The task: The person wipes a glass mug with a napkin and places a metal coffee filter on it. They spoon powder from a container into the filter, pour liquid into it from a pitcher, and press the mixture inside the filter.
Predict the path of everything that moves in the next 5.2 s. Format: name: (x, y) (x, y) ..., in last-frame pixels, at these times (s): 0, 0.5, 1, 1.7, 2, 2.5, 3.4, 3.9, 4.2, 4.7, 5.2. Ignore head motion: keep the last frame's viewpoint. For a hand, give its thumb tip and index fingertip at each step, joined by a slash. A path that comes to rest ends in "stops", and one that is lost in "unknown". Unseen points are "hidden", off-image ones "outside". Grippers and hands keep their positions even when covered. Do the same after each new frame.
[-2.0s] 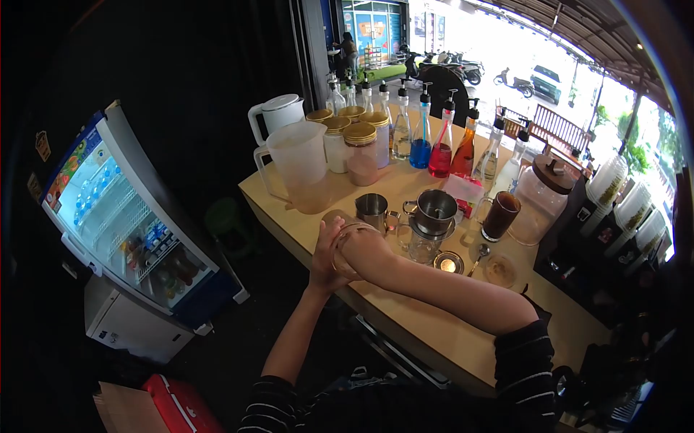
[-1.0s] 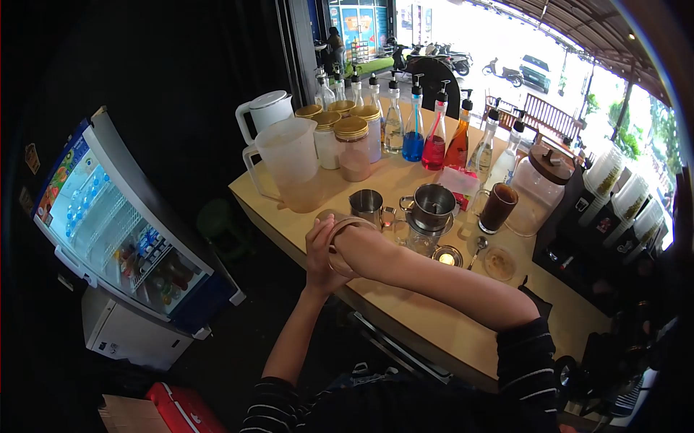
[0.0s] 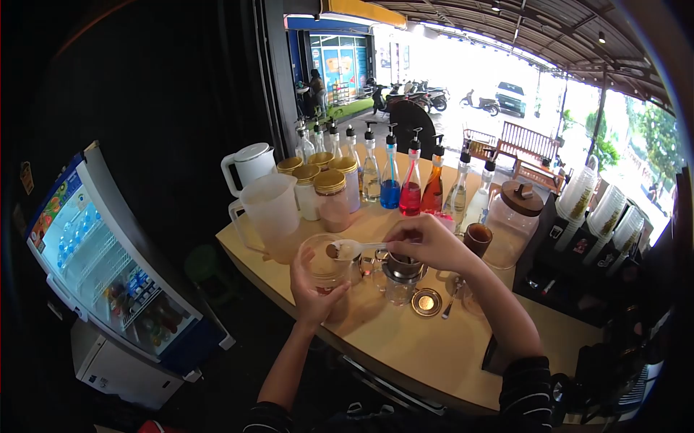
clear plastic powder jar: (326, 271) (320, 270) (319, 270) (319, 270) (319, 270) (319, 269) (320, 269) (321, 269) (327, 273) (303, 257) (313, 243)
white plastic spoon: (354, 248) (431, 239) (429, 236) (430, 237) (437, 241) (425, 250) (434, 240) (412, 228) (328, 245) hidden hidden
right hand: (390, 246)/(387, 244) (459, 248)/(455, 241) (457, 246)/(452, 239) (458, 251)/(452, 239) (464, 255)/(458, 242) (453, 267)/(446, 252) (459, 256)/(454, 243) (444, 242)/(439, 234) (366, 243)/(354, 237) (364, 241)/(355, 233) (443, 226)/(439, 220)

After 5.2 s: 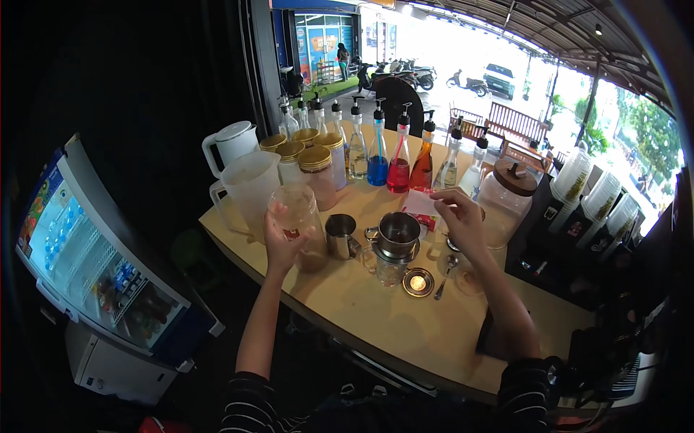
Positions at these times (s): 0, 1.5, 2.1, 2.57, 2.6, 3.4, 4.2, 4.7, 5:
clear plastic powder jar: (298, 223) (314, 210) stops
small steel pitcher: (342, 235) (345, 254) (339, 277) (347, 297) (351, 295) (442, 243) (442, 226) (437, 210) (435, 206)
left hand: (312, 230)/(280, 202) (347, 275)/(348, 276) (327, 308)/(326, 301) (312, 289)/(310, 279) (314, 286)/(312, 276) (401, 260)/(382, 214) (401, 260)/(387, 221) stops
right hand: (437, 204)/(432, 197) (430, 243)/(425, 237) (353, 292)/(354, 293) (379, 297)/(376, 300) (384, 297)/(381, 299) (474, 244)/(476, 244) (464, 217)/(470, 224) (449, 195)/(463, 204) (445, 192)/(468, 200)

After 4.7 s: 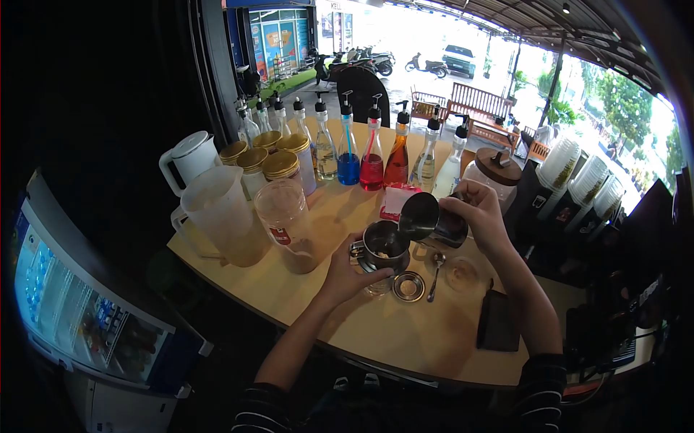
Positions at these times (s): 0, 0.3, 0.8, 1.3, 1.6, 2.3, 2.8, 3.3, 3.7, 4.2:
small steel pitcher: (432, 221) (430, 219) (430, 218) (430, 214) (430, 212) (425, 213) (398, 241) (381, 237) (379, 229) (379, 229)
metal coffee filter: (385, 245) (385, 245) (385, 245) (385, 245) (385, 245) (369, 248) (356, 248) stops
clear glass mug: (378, 283) (378, 283) (378, 283) (378, 283) (378, 283) (366, 283) (355, 283) stops
metal spoon: (436, 275) (436, 275) (436, 275) (436, 275) (436, 275) (436, 275) (436, 275) (436, 275) (436, 275) (444, 248)
left hand: (392, 274)/(373, 235) (392, 274)/(372, 235) (392, 273)/(374, 235) (393, 274)/(374, 235) (392, 275)/(374, 236) (371, 283)/(342, 223) (361, 283)/(332, 231) (361, 285)/(334, 233) (361, 285)/(336, 235) (356, 288)/(324, 226)
right hand: (441, 200)/(457, 208) (436, 197)/(463, 204) (431, 199)/(451, 206) (431, 193)/(450, 198) (430, 191)/(445, 197) (436, 185)/(447, 195) (415, 228)/(425, 235) (395, 237)/(396, 242) (441, 283)/(435, 281) (448, 255)/(446, 256)

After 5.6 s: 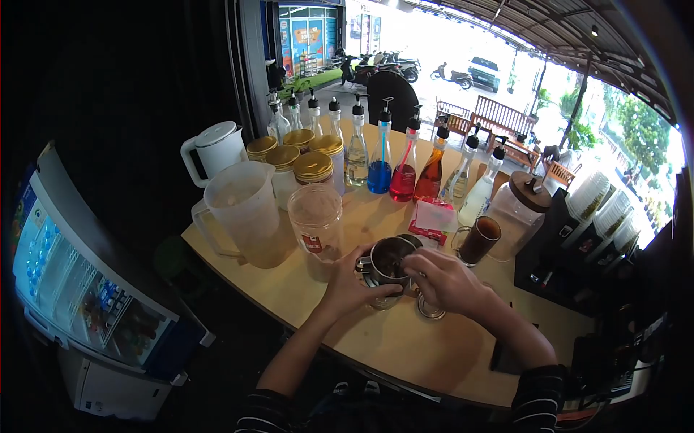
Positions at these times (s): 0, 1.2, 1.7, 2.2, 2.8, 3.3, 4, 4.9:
metal spoon: (397, 266) (419, 314) (439, 320) (475, 306) (473, 294) (484, 303) (518, 329) (542, 353)
left hand: (399, 290)/(379, 247) (400, 291)/(380, 245) (400, 292)/(379, 245) (401, 290)/(381, 244) (399, 289)/(378, 243) (407, 289)/(386, 239) (402, 285)/(393, 231) (406, 285)/(388, 231)
right hand: (411, 275)/(411, 264) (412, 278)/(412, 269) (415, 281)/(412, 270) (420, 270)/(417, 265) (424, 267)/(418, 261) (425, 266)/(421, 262) (443, 264)/(433, 260) (444, 275)/(436, 271)

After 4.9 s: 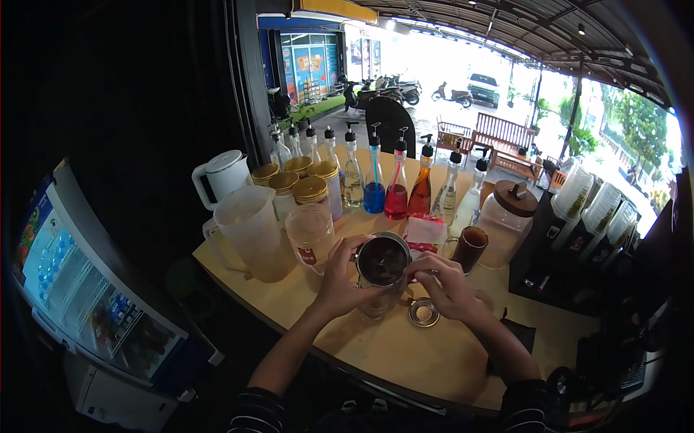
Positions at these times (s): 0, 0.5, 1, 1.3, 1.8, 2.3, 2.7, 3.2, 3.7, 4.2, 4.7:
metal spoon: (395, 273) (397, 273) (398, 269) (393, 271) (395, 270) (405, 258) (402, 259) (397, 260) stops
right hand: (417, 274)/(409, 271) (418, 277)/(410, 274) (418, 266)/(409, 267) (412, 271)/(405, 270) (414, 265)/(406, 266) (414, 254)/(408, 255) (414, 257)/(408, 259) (409, 262)/(405, 259) (414, 263)/(410, 261) (412, 264)/(406, 263) (406, 263)/(400, 263)

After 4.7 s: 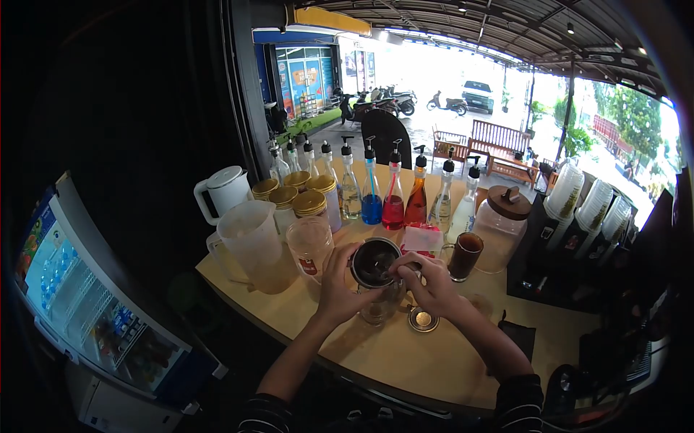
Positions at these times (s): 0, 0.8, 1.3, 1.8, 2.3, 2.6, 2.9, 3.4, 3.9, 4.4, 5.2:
metal spoon: (393, 271) (390, 258) (390, 259) (388, 261) (393, 258) (397, 254) (393, 258) (387, 268) (389, 264) (386, 264) (387, 276)
right hand: (401, 268)/(395, 269) (397, 252)/(392, 252) (399, 245)/(394, 248) (395, 252)/(392, 255) (401, 253)/(396, 253) (403, 253)/(397, 253) (405, 254)/(405, 251) (397, 283)/(394, 265) (403, 285)/(399, 264) (401, 286)/(398, 273) (409, 285)/(396, 270)

